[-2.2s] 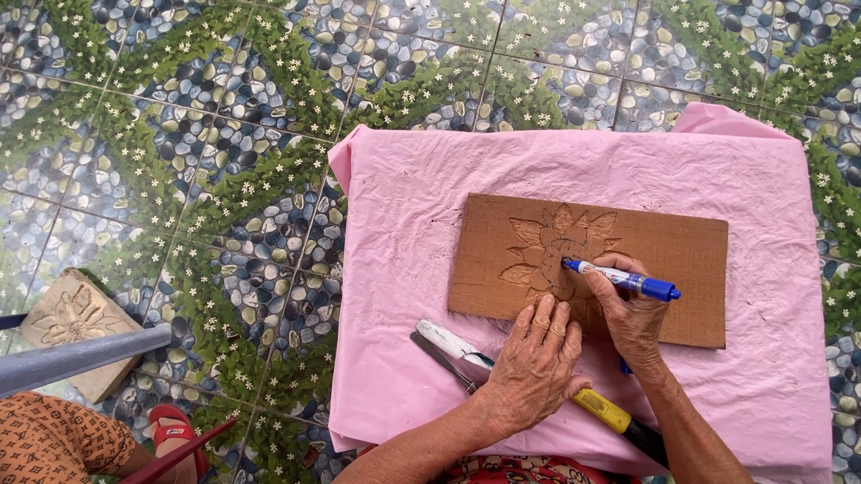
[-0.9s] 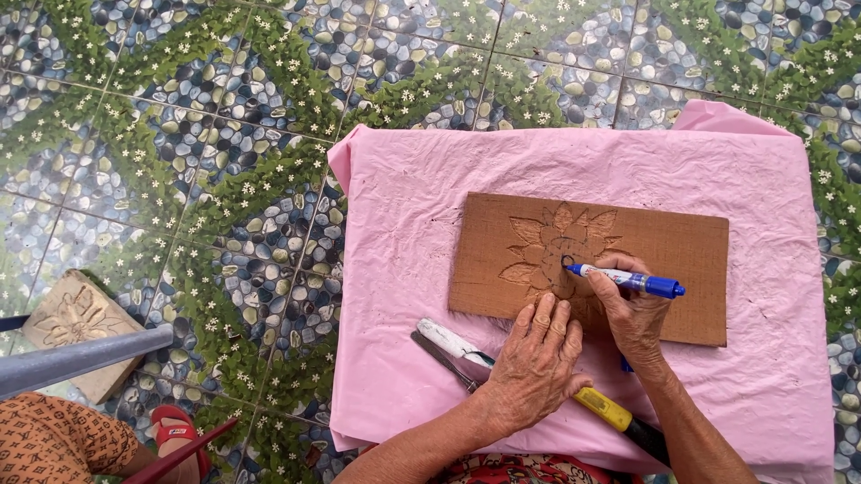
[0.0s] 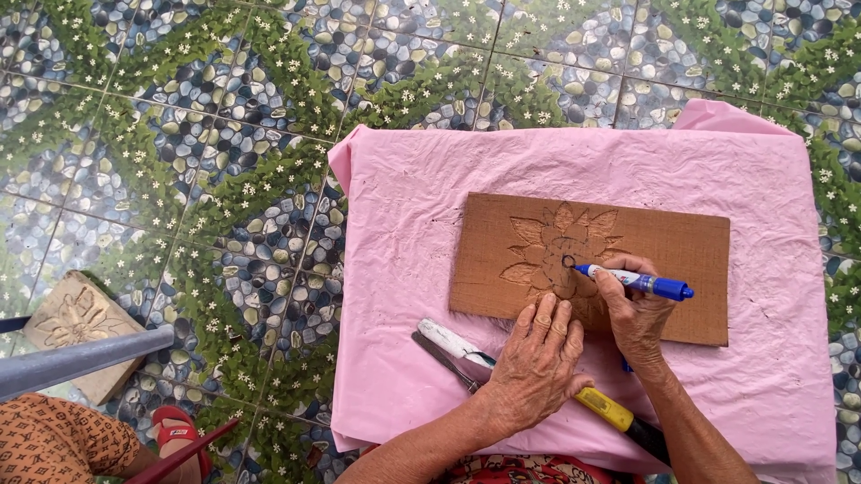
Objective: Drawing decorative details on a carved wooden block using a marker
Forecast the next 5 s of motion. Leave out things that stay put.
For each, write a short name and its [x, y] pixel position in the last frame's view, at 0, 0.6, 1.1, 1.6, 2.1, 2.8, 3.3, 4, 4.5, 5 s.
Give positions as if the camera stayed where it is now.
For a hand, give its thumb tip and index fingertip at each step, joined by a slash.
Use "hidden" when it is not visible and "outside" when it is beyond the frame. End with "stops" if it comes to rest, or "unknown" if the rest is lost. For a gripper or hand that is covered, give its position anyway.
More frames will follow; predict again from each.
blue and white marker: [634, 280] [632, 280] [635, 277] [635, 279] [633, 279] [657, 282] [677, 325] [666, 304] [640, 296] [630, 292]
left hand: [591, 382]/[579, 322] [590, 382]/[579, 322] [589, 382]/[579, 321] [589, 382]/[579, 321] [591, 382]/[580, 321] [586, 381]/[580, 326] [577, 416]/[577, 389] [570, 429]/[568, 410] stops
right hand: [602, 269]/[609, 268] [599, 268]/[606, 269] [603, 265]/[612, 264] [601, 269]/[610, 268] [602, 269]/[609, 268] [624, 279]/[639, 263] [644, 314]/[660, 310] [642, 297]/[647, 289] [610, 288]/[622, 283] [601, 284]/[616, 280]

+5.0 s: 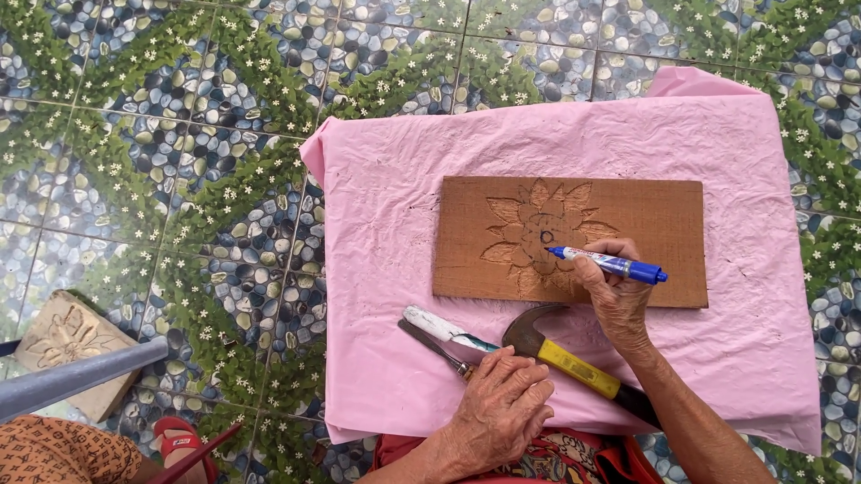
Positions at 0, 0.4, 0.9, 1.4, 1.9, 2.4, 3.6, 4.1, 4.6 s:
blue and white marker: [607, 262] [599, 261] [601, 274] [596, 275] [590, 266] stops
left hand: [552, 404]/[551, 388] [552, 400]/[550, 385] [514, 351]/[510, 324] [538, 353]/[526, 305] [535, 356]/[524, 309] stops
right hand: [579, 257]/[593, 251] [571, 256]/[584, 250] [570, 268]/[584, 260] [568, 273]/[579, 261] [562, 264]/[573, 253] [558, 261]/[569, 250] stops

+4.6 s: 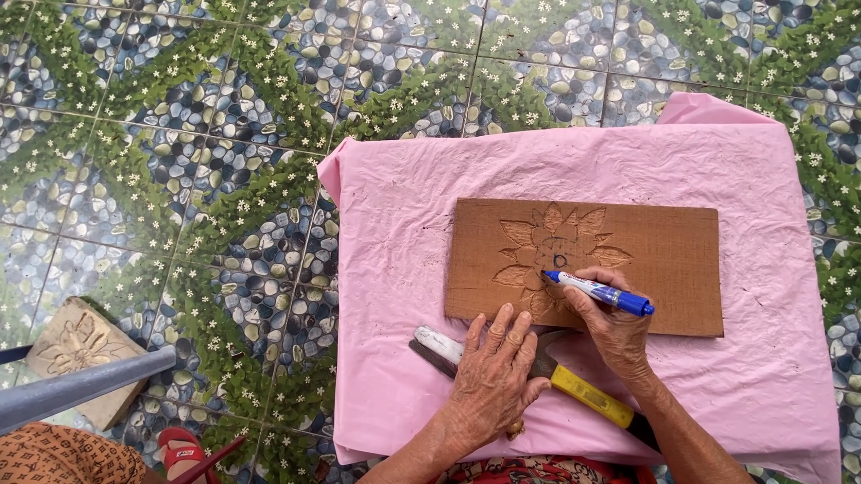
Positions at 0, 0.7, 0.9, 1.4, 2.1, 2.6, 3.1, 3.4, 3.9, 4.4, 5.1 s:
blue and white marker: [599, 292] [599, 294] [622, 295] [615, 309] [642, 341] [696, 364] [694, 367] [713, 360] [657, 272] [646, 282] [650, 286]
left hand: [545, 382]/[534, 335] [544, 382]/[534, 334] [544, 382]/[534, 336] [545, 381]/[534, 334] [540, 381]/[535, 337] [579, 409]/[588, 388] [588, 395]/[605, 381] [595, 398]/[609, 384] [594, 393]/[608, 381] stops
right hand: [568, 288]/[579, 278] [567, 293]/[578, 283] [592, 290]/[604, 283] [588, 306]/[599, 290] [615, 322]/[631, 313] [709, 364]/[695, 338] [729, 363]/[712, 366] [679, 346]/[698, 337] [636, 267]/[638, 260] [615, 271]/[632, 269] [618, 275]/[633, 274]

